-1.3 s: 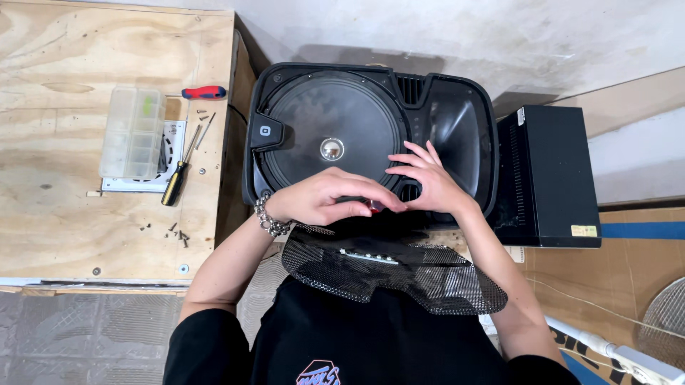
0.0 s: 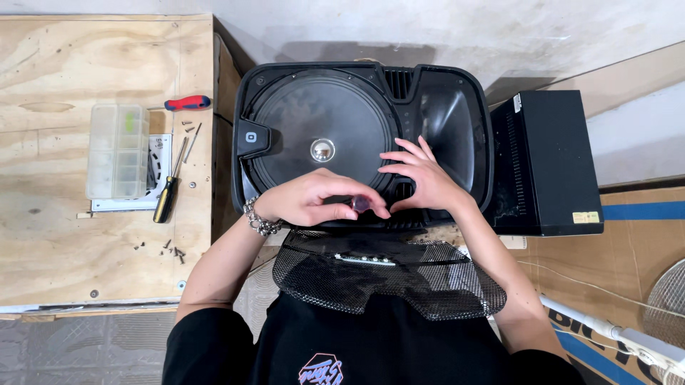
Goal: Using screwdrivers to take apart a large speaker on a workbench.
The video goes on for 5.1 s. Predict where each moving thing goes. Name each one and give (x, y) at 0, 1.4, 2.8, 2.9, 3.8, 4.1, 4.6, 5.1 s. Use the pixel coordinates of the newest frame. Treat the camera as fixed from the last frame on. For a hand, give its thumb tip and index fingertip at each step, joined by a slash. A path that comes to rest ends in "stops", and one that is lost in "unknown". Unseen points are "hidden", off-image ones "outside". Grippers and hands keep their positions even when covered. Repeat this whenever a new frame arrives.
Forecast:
screwdriver with translucent red handle: (361, 204) (350, 209) (364, 210) (362, 207) (368, 190) (353, 176) (363, 184) (366, 192)
left hand: (362, 212)/(387, 195) (357, 220)/(388, 208) (374, 226)/(382, 206) (373, 224)/(380, 206) (378, 208)/(388, 205) (365, 193)/(379, 151) (363, 193)/(387, 158) (371, 206)/(382, 189)

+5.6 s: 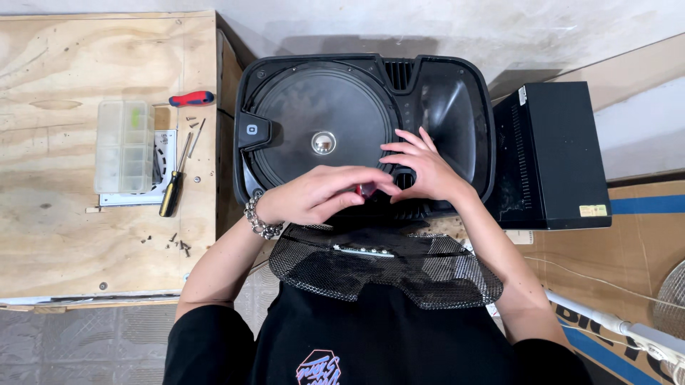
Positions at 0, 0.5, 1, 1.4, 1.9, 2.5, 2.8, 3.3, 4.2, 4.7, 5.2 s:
screwdriver with translucent red handle: (365, 190) (363, 186) (357, 170) (368, 189) (368, 198) (387, 222) (389, 232) (380, 226) (362, 215) (360, 188) (356, 188)
left hand: (365, 195)/(390, 181) (370, 196)/(386, 174) (365, 181)/(377, 165) (368, 192)/(392, 187) (375, 204)/(392, 198) (393, 226)/(409, 216) (384, 232)/(412, 232) (391, 224)/(416, 219) (361, 216)/(390, 214) (360, 195)/(377, 182) (358, 200)/(370, 179)

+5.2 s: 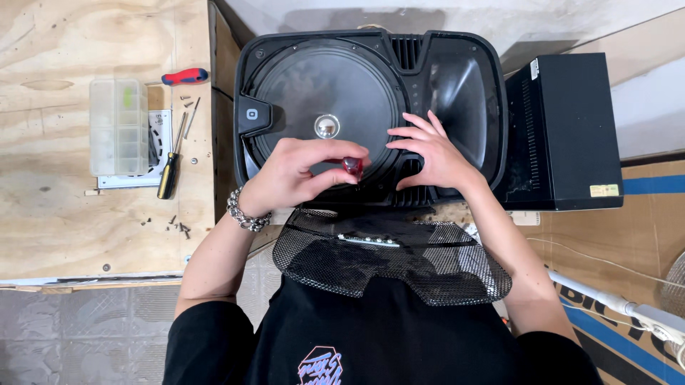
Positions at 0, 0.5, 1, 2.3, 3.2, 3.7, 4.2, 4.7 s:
screwdriver with translucent red handle: (352, 168) (368, 183) (366, 183) (371, 188) (364, 194) (370, 189) (372, 171) (360, 185)
left hand: (355, 181)/(367, 158) (370, 191)/(390, 179) (373, 202)/(378, 175) (372, 198)/(381, 180) (370, 208)/(382, 193) (369, 201)/(376, 184) (280, 198)/(291, 178) (287, 219)/(290, 177)
right hand: (392, 194)/(389, 148) (392, 193)/(389, 147) (392, 192)/(387, 147) (389, 189)/(385, 144) (390, 189)/(386, 146) (363, 221)/(354, 176) (350, 175)/(356, 168) (348, 193)/(352, 190)

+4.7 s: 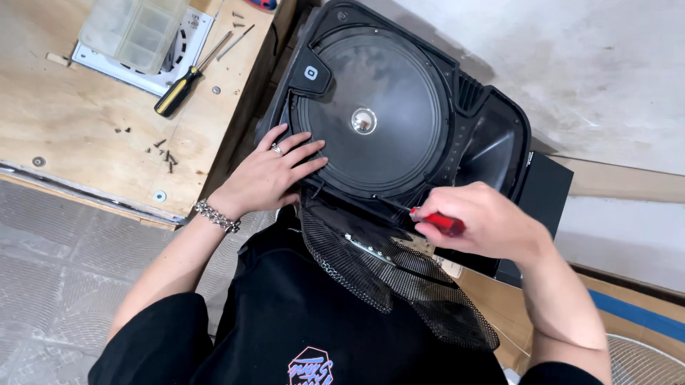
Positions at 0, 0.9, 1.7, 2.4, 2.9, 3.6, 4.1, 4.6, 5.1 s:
screwdriver with translucent red handle: (435, 220) (421, 223) (434, 207) (425, 212) (417, 210) (431, 200) (428, 210) (435, 193) (438, 196)
left hand: (296, 200)/(322, 162) (297, 195)/(323, 158) (298, 195)/(323, 158) (299, 194)/(323, 156) (300, 194)/(323, 156) (300, 194)/(325, 158) (316, 147)/(337, 116) (333, 91)/(318, 23) (331, 95)/(319, 32)
right hand: (418, 222)/(423, 221) (456, 236)/(461, 238) (428, 204)/(468, 217) (427, 217)/(463, 233) (455, 211)/(457, 230) (455, 211)/(467, 217) (434, 217)/(446, 218) (432, 189)/(480, 207) (439, 204)/(439, 221)

